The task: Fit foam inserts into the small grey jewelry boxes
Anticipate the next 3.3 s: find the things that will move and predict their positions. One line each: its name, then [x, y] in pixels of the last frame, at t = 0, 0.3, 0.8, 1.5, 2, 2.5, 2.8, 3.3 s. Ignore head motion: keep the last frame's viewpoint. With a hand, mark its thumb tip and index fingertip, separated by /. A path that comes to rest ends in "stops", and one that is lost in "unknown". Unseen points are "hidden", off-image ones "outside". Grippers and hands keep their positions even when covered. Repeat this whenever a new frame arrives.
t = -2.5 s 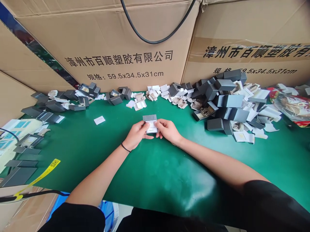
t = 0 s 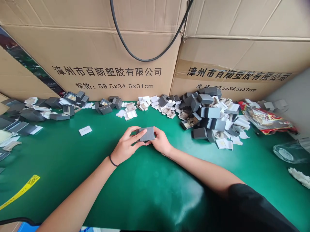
small grey jewelry box: [147, 134] [145, 132] [198, 128] hidden hidden hidden hidden hidden
small grey jewelry box: [105, 107] [105, 107] [105, 107] [105, 107] [105, 107] [116, 126] [120, 131] [140, 139]
left hand: [143, 142]/[147, 132] [143, 143]/[144, 129] [192, 136]/[199, 125] [158, 143]/[163, 141] [104, 120]/[102, 111] [113, 130]/[113, 126] [115, 136]/[119, 136] [126, 143]/[137, 143]
right hand: [148, 138]/[147, 135] [143, 142]/[141, 130] [204, 134]/[202, 122] [176, 166]/[171, 171] [140, 138]/[144, 146] [145, 123]/[143, 130] [137, 122]/[136, 118] [146, 110]/[145, 112]

